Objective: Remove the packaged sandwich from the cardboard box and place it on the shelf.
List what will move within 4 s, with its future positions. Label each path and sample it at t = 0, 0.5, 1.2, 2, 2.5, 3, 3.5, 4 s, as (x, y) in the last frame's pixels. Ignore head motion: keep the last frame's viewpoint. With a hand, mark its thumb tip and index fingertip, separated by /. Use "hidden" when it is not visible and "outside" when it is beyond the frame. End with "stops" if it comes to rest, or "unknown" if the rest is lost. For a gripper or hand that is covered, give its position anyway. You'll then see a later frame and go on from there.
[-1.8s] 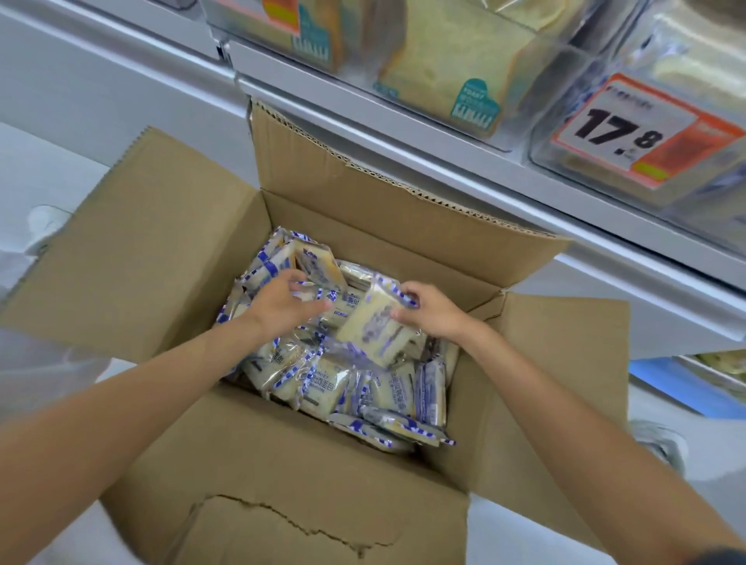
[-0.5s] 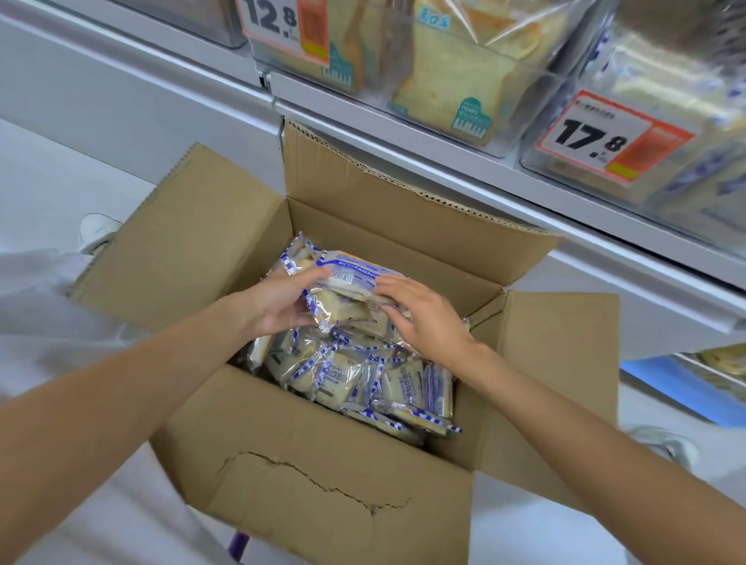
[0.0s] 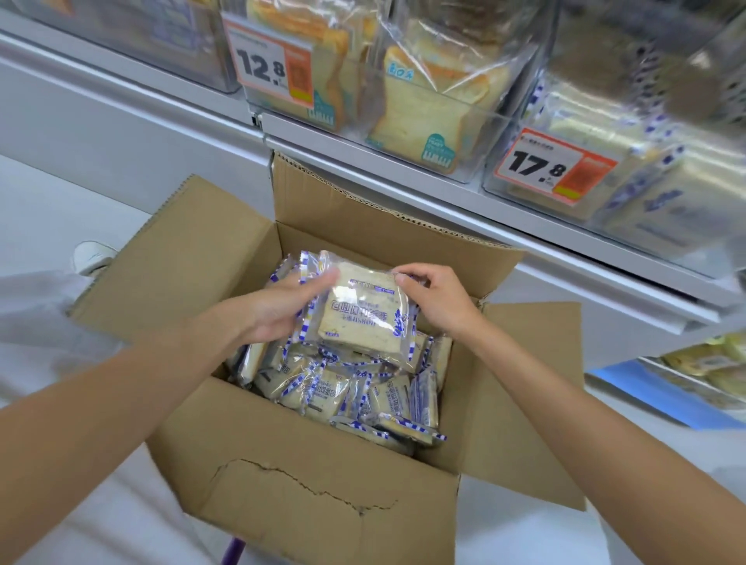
blue-trimmed sandwich packet: (365, 312) (447, 278) (497, 250) outside outside outside hidden hidden
blue-trimmed sandwich packet: (310, 298) (389, 280) (465, 298) outside hidden hidden hidden hidden
left hand: (344, 275)/(330, 277) (412, 209)/(415, 240) (475, 277)/(486, 242) outside (718, 155)/(697, 116) (709, 160)/(700, 117) (708, 160)/(714, 110) (706, 159)/(706, 105)
right hand: (396, 277)/(387, 276) (480, 277)/(475, 242) (492, 263)/(508, 191) outside outside outside outside (691, 89)/(736, 78)

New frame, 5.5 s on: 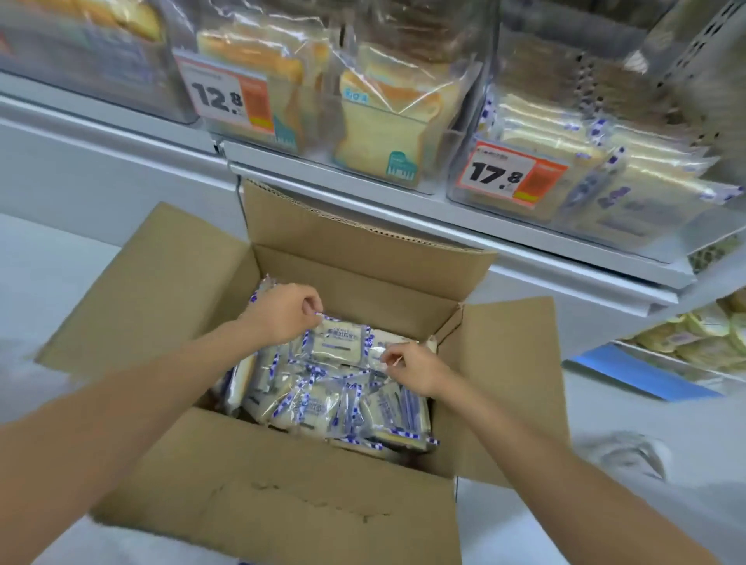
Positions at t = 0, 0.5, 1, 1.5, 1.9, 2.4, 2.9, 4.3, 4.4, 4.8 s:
blue-trimmed sandwich packet: (338, 343) (329, 350) (338, 337) (283, 324) (338, 279) (637, 143) outside hidden hidden hidden
blue-trimmed sandwich packet: (319, 405) (319, 405) (319, 405) (319, 405) (386, 299) (629, 188) outside hidden hidden hidden
left hand: (318, 320)/(319, 321) (278, 347)/(280, 344) (335, 340)/(317, 342) (279, 334)/(277, 320) (366, 285)/(348, 289) (580, 223)/(595, 140) (662, 166)/(660, 129) (625, 96)/(616, 102) (567, 115)/(564, 123) (302, 303)/(304, 310)
right hand: (390, 368)/(381, 364) (337, 353)/(345, 320) (355, 343)/(354, 314) (329, 396)/(338, 389) (410, 304)/(414, 290) (623, 211)/(653, 173) outside (658, 127)/(659, 114) (607, 144)/(602, 137) (401, 345)/(393, 339)

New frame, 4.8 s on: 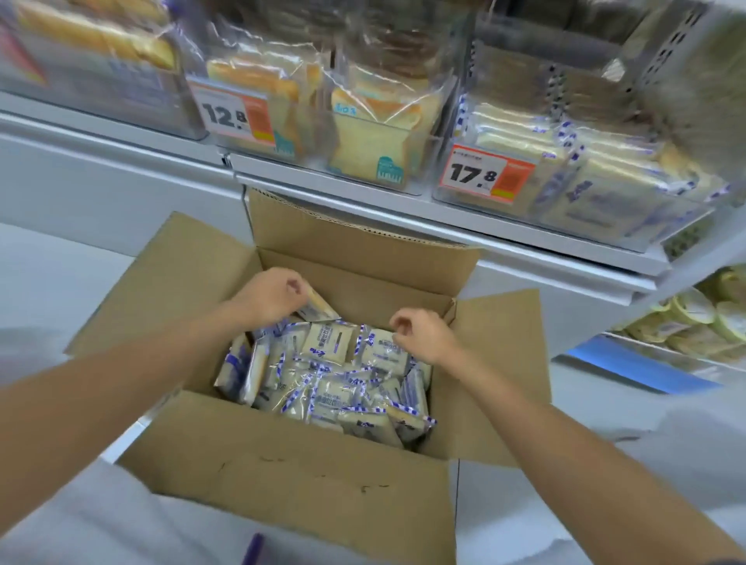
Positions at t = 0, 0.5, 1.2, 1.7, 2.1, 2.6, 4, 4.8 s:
blue-trimmed sandwich packet: (400, 417) (387, 383) (342, 327) (292, 347) (308, 336) (383, 281) hidden hidden
blue-trimmed sandwich packet: (371, 426) (371, 426) (371, 426) (374, 410) (338, 323) (380, 239) (536, 37) (512, 29)
left hand: (303, 298)/(304, 305) (304, 346)/(309, 346) (327, 324)/(316, 300) (288, 339)/(278, 343) (328, 322)/(304, 296) (376, 255)/(371, 236) (482, 67)/(479, 41) (485, 55)/(484, 33)
right hand: (396, 338)/(389, 333) (387, 372)/(398, 371) (354, 349)/(352, 329) (378, 402)/(377, 385) (330, 313)/(325, 278) (384, 257)/(444, 197) (537, 20)/(549, 30) (493, 51)/outside

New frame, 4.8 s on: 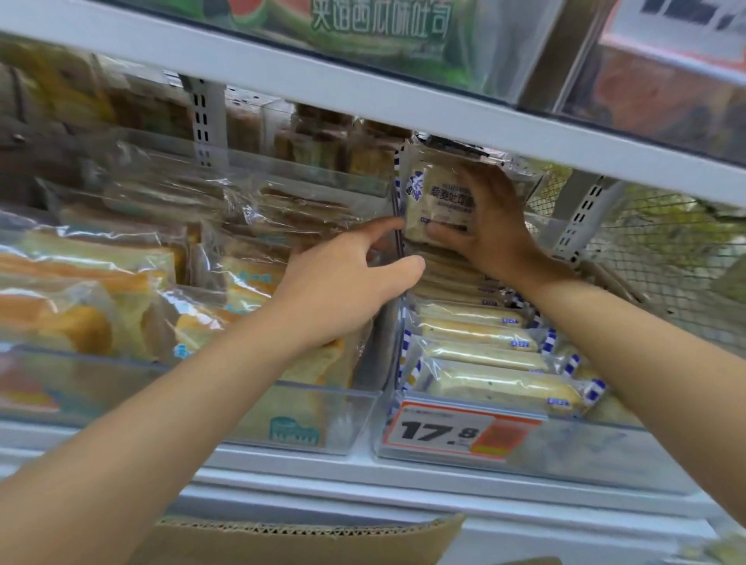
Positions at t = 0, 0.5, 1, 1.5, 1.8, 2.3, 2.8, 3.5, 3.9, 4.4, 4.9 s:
blue-trimmed sandwich packet: (443, 204) (447, 195) (461, 205) stops
left hand: (429, 253)/(415, 215) (427, 252)/(414, 216) (446, 264)/(401, 247) outside outside outside outside outside outside outside (394, 445)/(348, 431)
right hand: (425, 227)/(453, 172) (424, 229)/(457, 163) (435, 243)/(442, 208) outside outside outside outside outside outside outside (476, 502)/(491, 356)

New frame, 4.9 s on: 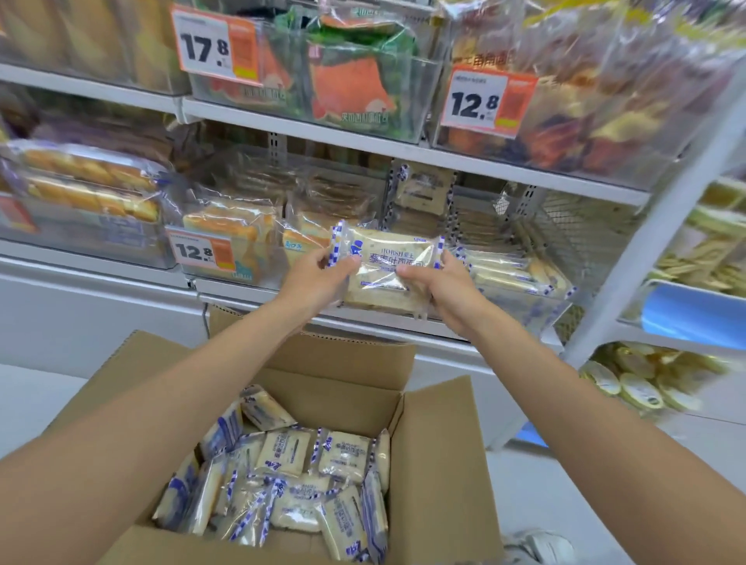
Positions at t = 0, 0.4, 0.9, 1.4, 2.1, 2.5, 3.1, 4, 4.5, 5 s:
blue-trimmed sandwich packet: (386, 266) (431, 200) (425, 192) stops
blue-trimmed sandwich packet: (345, 456) (345, 456) (345, 456) (345, 456) (345, 456) (345, 456) (337, 453) (261, 449) (250, 423) (329, 311)
blue-trimmed sandwich packet: (345, 524) (345, 524) (345, 524) (345, 524) (345, 524) (345, 524) (345, 524) (342, 528) (307, 435) (363, 325)
left hand: (363, 251)/(353, 263) (416, 185)/(397, 192) (414, 190)/(402, 177) (407, 198)/(391, 172) (395, 201)/(389, 204) (325, 327)/(319, 329) (243, 448)/(236, 450) (243, 450)/(248, 445) (230, 424)/(232, 412) (355, 330)/(340, 315)
right hand: (384, 265)/(418, 252) (439, 201)/(447, 201) (426, 193)/(450, 182) (426, 198)/(475, 171) (430, 220)/(448, 190) (378, 346)/(372, 338) (332, 470)/(343, 433) (335, 511)/(315, 491) (313, 421)/(323, 416) (377, 306)/(382, 310)

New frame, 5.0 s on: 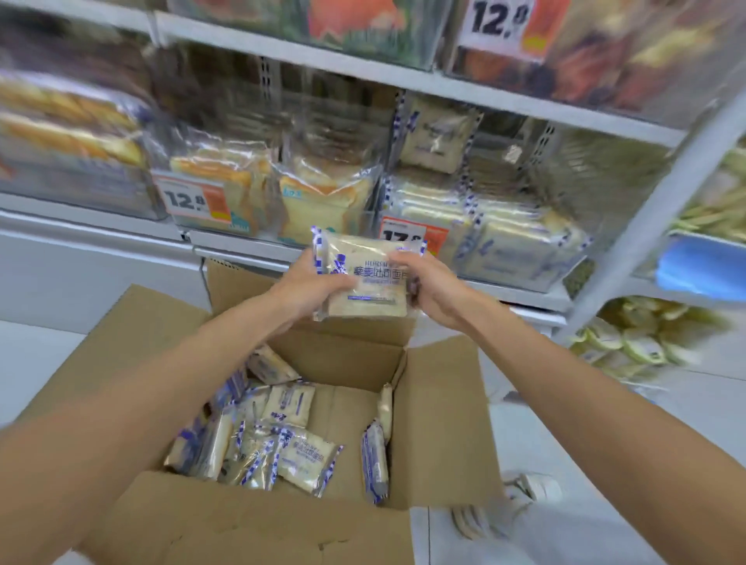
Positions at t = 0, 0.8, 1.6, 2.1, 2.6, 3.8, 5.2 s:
blue-trimmed sandwich packet: (368, 276) (439, 140) (435, 158) (435, 158) hidden hidden hidden
blue-trimmed sandwich packet: (305, 460) (305, 460) (305, 460) (305, 460) (316, 422) (231, 410) hidden
blue-trimmed sandwich packet: hidden hidden hidden (259, 445) (259, 445) (293, 473) (452, 160)
left hand: (360, 282)/(344, 267) (438, 146)/(416, 127) (390, 194)/(385, 184) (248, 387)/(244, 378) (239, 400)/(231, 392) (222, 413)/(223, 406) (423, 145)/(413, 151)
right hand: (382, 256)/(387, 262) (454, 150)/(465, 141) (441, 210)/(436, 191) (333, 424)/(330, 413) (328, 424)/(322, 416) (304, 459)/(306, 435) (453, 170)/(488, 150)

